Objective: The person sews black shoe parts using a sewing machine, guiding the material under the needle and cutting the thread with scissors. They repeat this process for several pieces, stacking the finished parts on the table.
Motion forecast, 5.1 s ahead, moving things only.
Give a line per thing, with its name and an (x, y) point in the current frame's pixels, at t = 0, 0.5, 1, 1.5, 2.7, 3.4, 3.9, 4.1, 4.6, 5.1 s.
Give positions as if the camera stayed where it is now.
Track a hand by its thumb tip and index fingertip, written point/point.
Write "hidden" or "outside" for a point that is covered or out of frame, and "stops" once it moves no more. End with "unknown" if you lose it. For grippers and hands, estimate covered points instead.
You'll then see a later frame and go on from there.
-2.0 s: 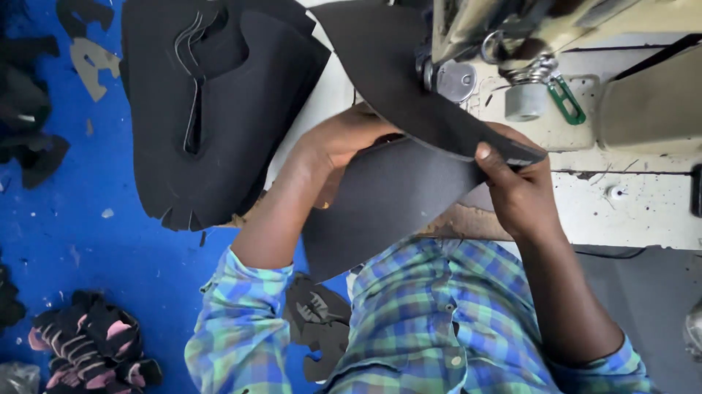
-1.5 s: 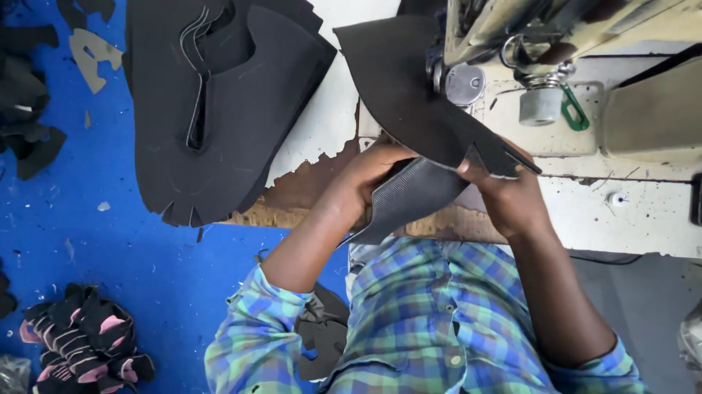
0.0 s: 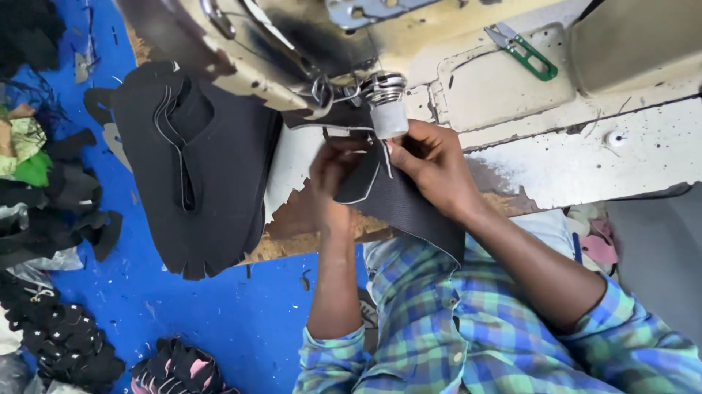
black shoe upper piece: (395, 192) (398, 196) (383, 179) (376, 175) (386, 176) (371, 199) (352, 187) (350, 182) (342, 174) (346, 172)
left hand: (353, 155)/(355, 145) (356, 136)/(353, 128) (326, 142)/(326, 121) (318, 116)/(305, 98) (279, 110)/(288, 96) (270, 84)/(268, 75) (293, 104)/(294, 97) (293, 123)/(294, 116) (264, 47)/(269, 44) (322, 156)/(311, 122)
right hand: (386, 151)/(382, 141) (387, 150)/(380, 140) (384, 146)/(373, 142) (387, 148)/(376, 139) (391, 130)/(378, 134) (392, 126)/(394, 135) (390, 134)/(385, 128) (390, 137)/(383, 128) (388, 133)/(379, 131) (382, 139)/(378, 144)

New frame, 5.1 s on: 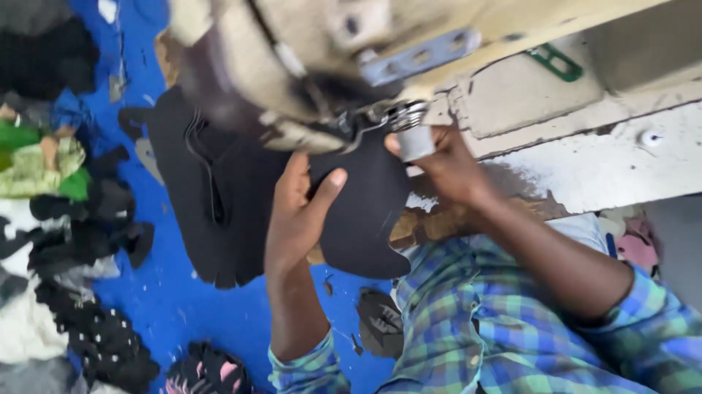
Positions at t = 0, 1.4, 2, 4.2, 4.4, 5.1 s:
black shoe upper piece: (362, 186) (367, 182) (358, 182) (337, 109) (346, 115) (340, 178)
left hand: (339, 172)/(328, 138) (349, 204)/(345, 159) (337, 180)/(332, 151) (334, 137)/(313, 120) (307, 177)/(312, 157) (270, 249)/(216, 235)
right hand: (397, 153)/(394, 157) (410, 165)/(402, 158) (394, 164)/(396, 166) outside outside outside

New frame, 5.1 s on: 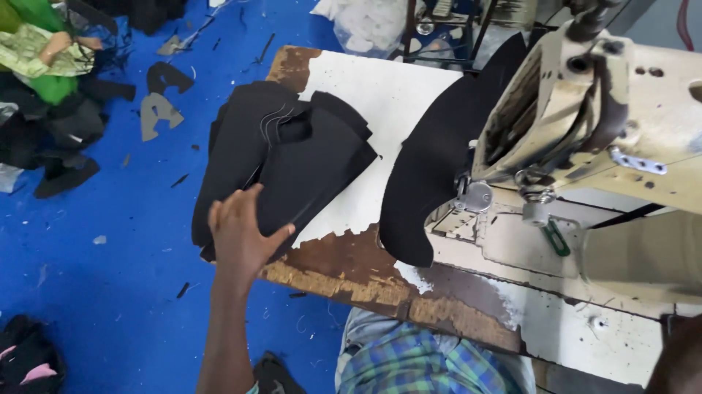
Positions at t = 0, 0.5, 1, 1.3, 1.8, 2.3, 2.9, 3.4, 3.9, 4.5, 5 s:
black shoe upper piece: (283, 170) (365, 242) (410, 280) (406, 278) (409, 273) (411, 271) (419, 282) stops
left hand: (288, 229)/(257, 185) (414, 297)/(388, 262) (378, 285)/(384, 271) (388, 288)/(390, 278) (398, 291)/(394, 289) (396, 287)/(392, 282) (399, 296)/(397, 292) (401, 299)/(399, 295) (403, 299)/(400, 295) stops
right hand: (648, 346)/(665, 332) (420, 301)/(427, 277) (454, 275)/(460, 257) (427, 286)/(424, 278) (405, 295)/(407, 282) (408, 290)/(410, 275) (413, 302)/(414, 288) stops

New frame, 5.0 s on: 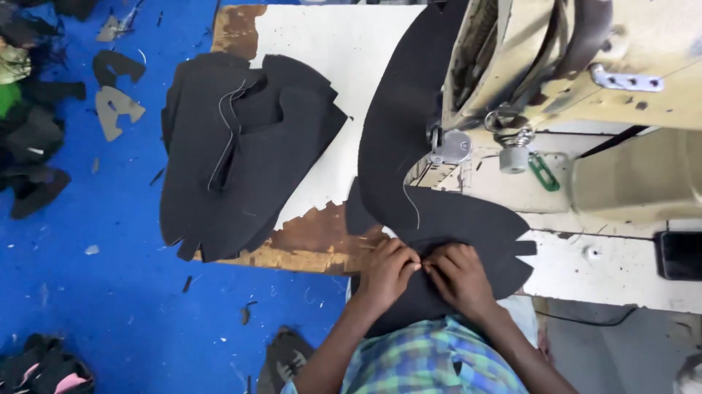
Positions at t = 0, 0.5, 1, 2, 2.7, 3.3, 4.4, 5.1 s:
black shoe upper piece: (433, 246) (417, 243) (393, 318) (390, 312) (405, 240) (404, 236) (404, 289) (409, 284)
left hand: (419, 265)/(414, 263) (412, 262)/(412, 259) (385, 263)/(378, 238) (394, 314)/(381, 307) (412, 259)/(407, 246) (395, 254)/(395, 248) (402, 330)/(398, 317) (397, 320)/(391, 304)
right hand: (428, 270)/(427, 260) (424, 259)/(426, 251) (430, 316)/(424, 305) (410, 284)/(408, 275) (450, 240)/(452, 198) (404, 264)/(409, 247) (415, 320)/(413, 312) (422, 321)/(421, 302)

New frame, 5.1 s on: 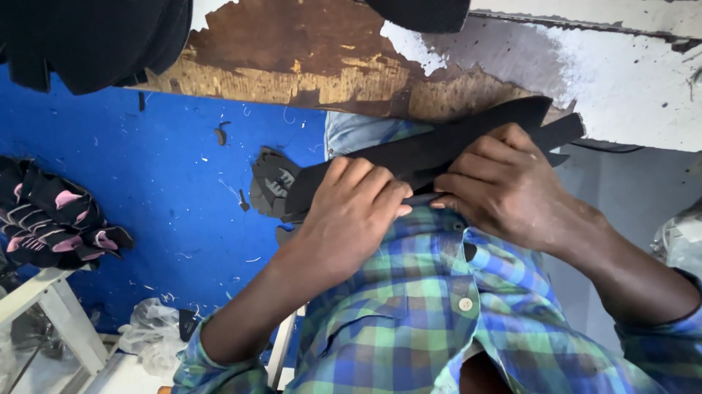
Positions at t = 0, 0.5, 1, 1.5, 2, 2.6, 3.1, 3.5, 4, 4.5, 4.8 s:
black shoe upper piece: (428, 162) (430, 161) (432, 117) outside (458, 12) (465, 0) outside outside outside outside outside
left hand: (408, 212)/(401, 191) (404, 187)/(392, 184) (462, 55)/outside (428, 17)/outside outside outside outside outside outside outside outside
right hand: (442, 209)/(443, 185) (445, 208)/(446, 180) (459, 96)/(464, 99) outside/(487, 1) outside outside outside outside outside outside/(536, 1) outside/(506, 8)

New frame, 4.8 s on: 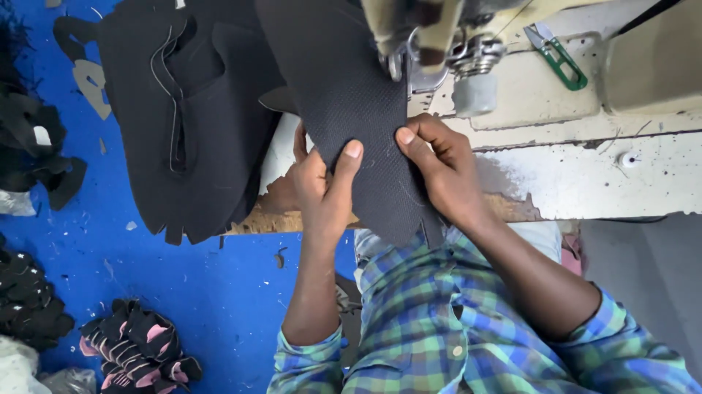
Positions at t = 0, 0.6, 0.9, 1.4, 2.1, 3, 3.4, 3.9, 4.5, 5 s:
black shoe upper piece: (356, 109) (380, 136) (387, 138) (384, 136) (382, 117) (415, 166) (420, 187) (425, 179) (393, 170) (412, 185)
left hand: (358, 146)/(360, 136) (351, 101)/(349, 99) (363, 88)/(357, 98) (348, 89)/(351, 98) (393, 141)/(376, 117) (412, 164)/(408, 158) (405, 162)/(402, 147) (334, 82)/(374, 93) (345, 88)/(342, 88) (283, 35)/(290, 35)
right hand: (404, 134)/(402, 147) (411, 114)/(399, 118) (413, 153)/(399, 115) (428, 144)/(418, 124) (439, 169)/(449, 133) (426, 190)/(435, 165) (420, 141)/(416, 125) (419, 134)/(410, 122) (421, 137)/(403, 124) (422, 125)/(403, 123)

